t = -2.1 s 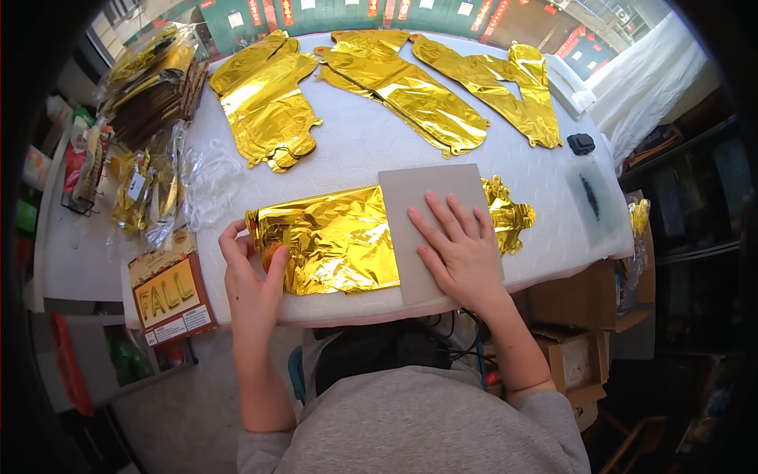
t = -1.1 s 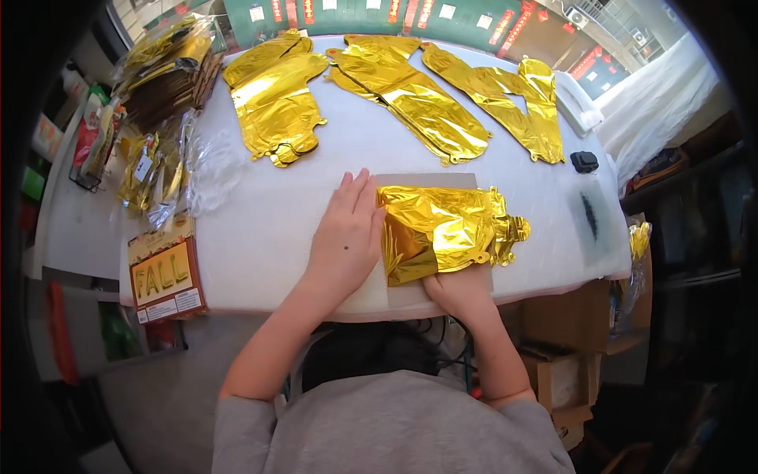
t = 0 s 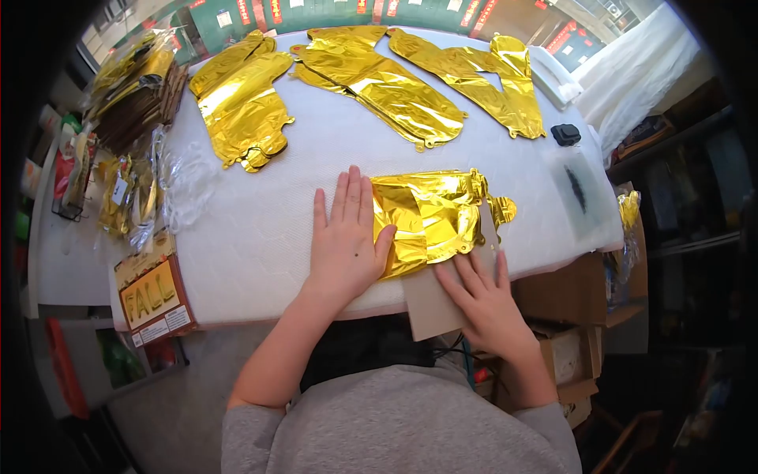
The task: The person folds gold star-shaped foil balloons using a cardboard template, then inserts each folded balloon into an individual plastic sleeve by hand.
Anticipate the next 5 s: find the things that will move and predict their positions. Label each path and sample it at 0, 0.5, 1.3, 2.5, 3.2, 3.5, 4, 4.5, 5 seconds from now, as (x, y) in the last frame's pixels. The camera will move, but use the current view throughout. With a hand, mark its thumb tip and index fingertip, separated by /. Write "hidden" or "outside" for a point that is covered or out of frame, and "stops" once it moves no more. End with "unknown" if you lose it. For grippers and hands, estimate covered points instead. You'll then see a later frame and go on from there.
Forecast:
gold foil balloon bundle: (426, 219) (428, 219) (472, 213) (463, 211) (468, 215) (468, 215) (472, 214) stops
gray-backed FALL cardboard card: (444, 278) (424, 258) (391, 224) (393, 230) (393, 230) (393, 231) (396, 228) (401, 226) (405, 227)
left hand: (386, 227)/(362, 177) (393, 232)/(361, 177) (358, 215)/(353, 164) (413, 261)/(421, 208) (413, 260)/(422, 207) (413, 260)/(422, 207) (417, 258)/(427, 205) (422, 257)/(431, 203) (428, 255)/(435, 201)
right hand: (459, 311)/(446, 267) (533, 294)/(544, 243) (402, 288)/(407, 229) (469, 217)/(472, 191) (458, 198)/(474, 182) (462, 194)/(473, 182) (463, 191)/(467, 187) stops

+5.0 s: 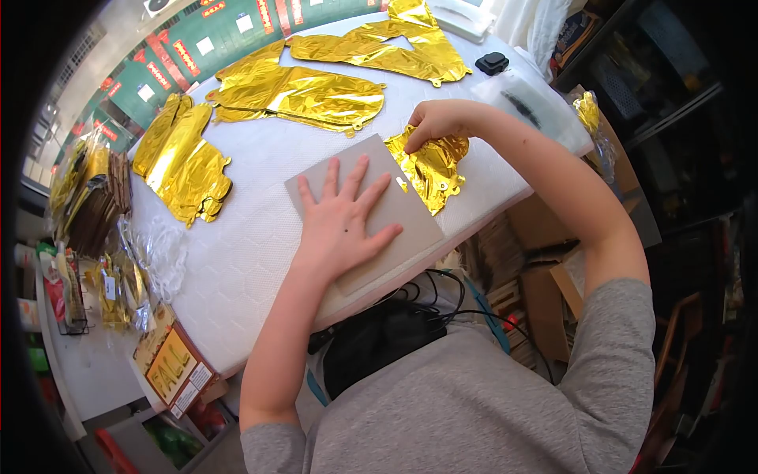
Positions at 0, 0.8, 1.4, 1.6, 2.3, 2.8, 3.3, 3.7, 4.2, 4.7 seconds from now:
gold foil balloon bundle: (428, 171) (424, 168) (393, 196) (390, 196) (371, 194) (364, 203) (357, 212) (353, 209) (371, 222) (360, 230)
gray-backed FALL cardboard card: (365, 211) (363, 212) (361, 220) (360, 214) (356, 215) (358, 251) (271, 267) stops
left hand: (394, 228)/(382, 176) (392, 230)/(379, 178) (394, 230)/(352, 146) (393, 235)/(362, 166) (401, 239)/(348, 171) (360, 315)/(360, 269) (374, 301)/(335, 242) (415, 262)/(372, 209) (386, 270)/(381, 227) (300, 247)/(334, 224)
right hand: (405, 154)/(412, 151) (396, 150)/(409, 144) (353, 160)/(369, 177) (373, 172)/(373, 180) (375, 205)/(362, 158) unknown

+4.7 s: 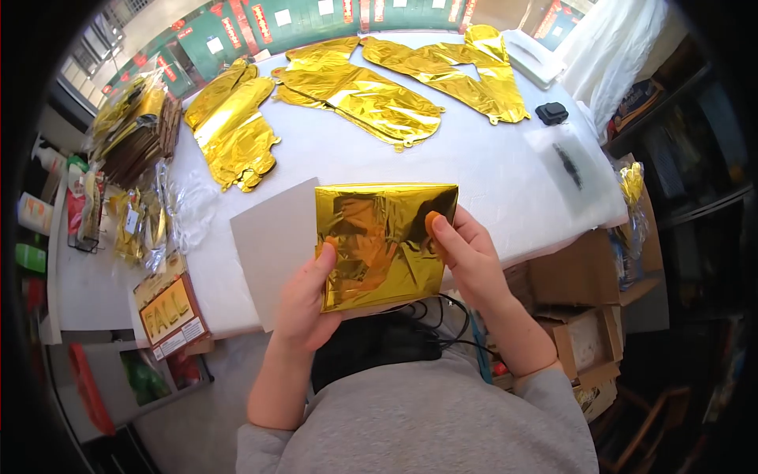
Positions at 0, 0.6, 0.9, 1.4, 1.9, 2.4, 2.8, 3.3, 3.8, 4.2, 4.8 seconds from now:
gold foil balloon bundle: (383, 245) (382, 254) (373, 263) (366, 261) (477, 219) (538, 205) (526, 209) (521, 210) (509, 212) (494, 211) (525, 209)
gray-backed FALL cardboard card: (288, 252) (288, 252) (288, 252) (288, 252) (292, 252) (342, 249) (351, 244) (351, 244) (351, 244) (365, 235) (263, 230)
small white ribbon coil: hidden hidden hidden hidden hidden hidden hidden hidden (246, 239) (389, 284) (265, 294)
left hand: (323, 244)/(361, 232) (325, 248)/(331, 224) (331, 247)/(339, 229) (323, 246)/(329, 229) (323, 311)/(314, 262) (274, 256)/(262, 226) (332, 264)/(313, 221) (204, 243)/(198, 234) (238, 249)/(237, 239) (379, 290)/(374, 283) (278, 314)/(274, 305)
right hand: (436, 219)/(416, 203) (426, 220)/(409, 208) (411, 232)/(396, 224) (414, 218)/(402, 227) (523, 202)/(516, 193) (579, 207)/(569, 192) (566, 207)/(556, 194) (560, 208)/(549, 195) (549, 205)/(537, 193) (536, 197)/(521, 186) (559, 206)/(544, 190)

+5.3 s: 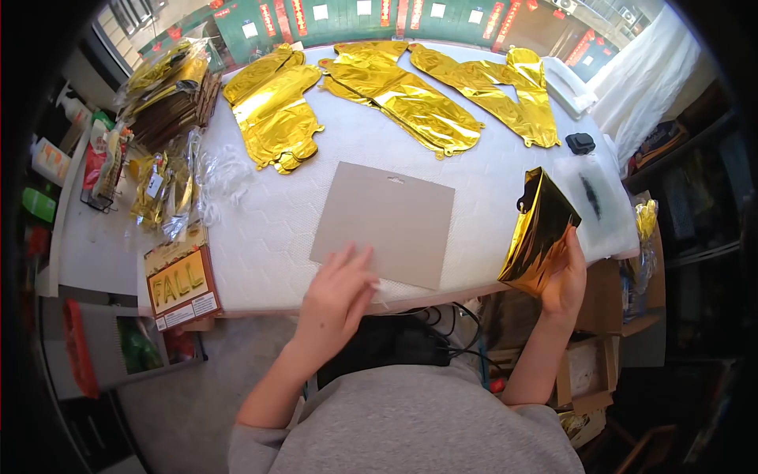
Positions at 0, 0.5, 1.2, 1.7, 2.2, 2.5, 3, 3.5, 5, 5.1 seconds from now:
gold foil balloon bundle: (539, 233) (516, 235) (395, 231) (397, 230) (399, 234) stops
small white ribbon coil: (346, 257) (397, 237) hidden hidden hidden hidden hidden hidden hidden hidden
left hand: (365, 289)/(369, 284) (382, 249)/(389, 232) (376, 239)/(361, 191) (393, 241)/(373, 192) (396, 241)/(382, 195) (396, 241)/(381, 196) (334, 211)/(342, 179) (343, 198)/(347, 189) (348, 204)/(357, 193) (351, 203)/(358, 192)
right hand: (573, 232)/(561, 215) (550, 225)/(537, 213) (427, 197)/(418, 202) (427, 192)/(424, 206) (429, 201)/(444, 213) (418, 210)/(429, 178) (409, 226)/(418, 185) stops

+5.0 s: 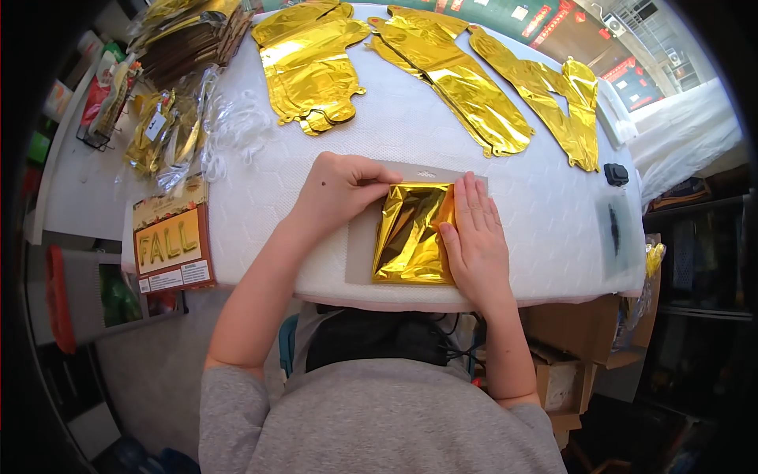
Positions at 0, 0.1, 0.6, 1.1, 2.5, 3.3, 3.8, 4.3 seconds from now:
left hand: (381, 186)/(394, 175) (386, 185)/(396, 174) (384, 185)/(386, 171) (414, 279)/(418, 221) (415, 280)/(413, 219) (363, 185)/(366, 163) (386, 185)/(401, 170) (376, 182)/(397, 174)

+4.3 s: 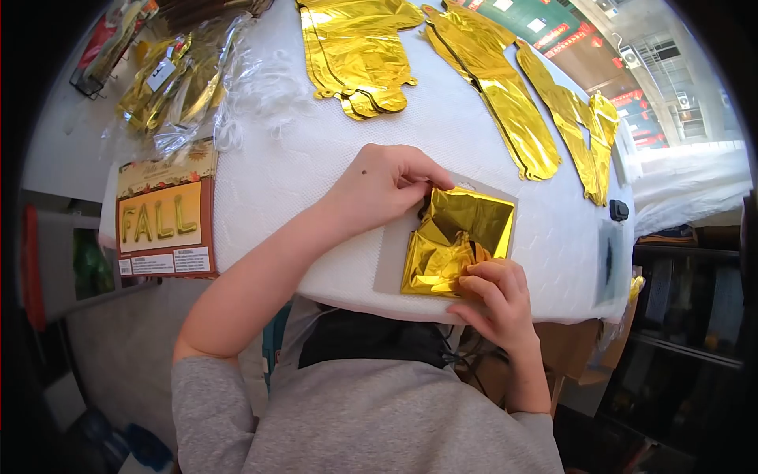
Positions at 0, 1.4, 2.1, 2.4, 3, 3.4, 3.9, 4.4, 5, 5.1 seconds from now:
gold foil balloon bundle: (459, 241) (582, 222) (478, 253) (468, 245) (469, 242) (470, 245) (468, 245) (470, 246) (473, 247) (466, 243)
left hand: (422, 187)/(445, 183) (504, 201)/(544, 99) (444, 255)/(468, 211) (448, 296)/(472, 274) (455, 287)/(477, 266) (445, 221)/(473, 189) (445, 221)/(463, 195) (457, 248)/(466, 197) (440, 267)/(464, 215) (425, 288)/(453, 258)
right hand: (451, 309)/(466, 279) (636, 236)/(636, 211) (521, 254)/(535, 239) (518, 257)/(543, 239) (498, 236)/(498, 224) (488, 241)/(489, 217) (489, 241)/(485, 215) stops

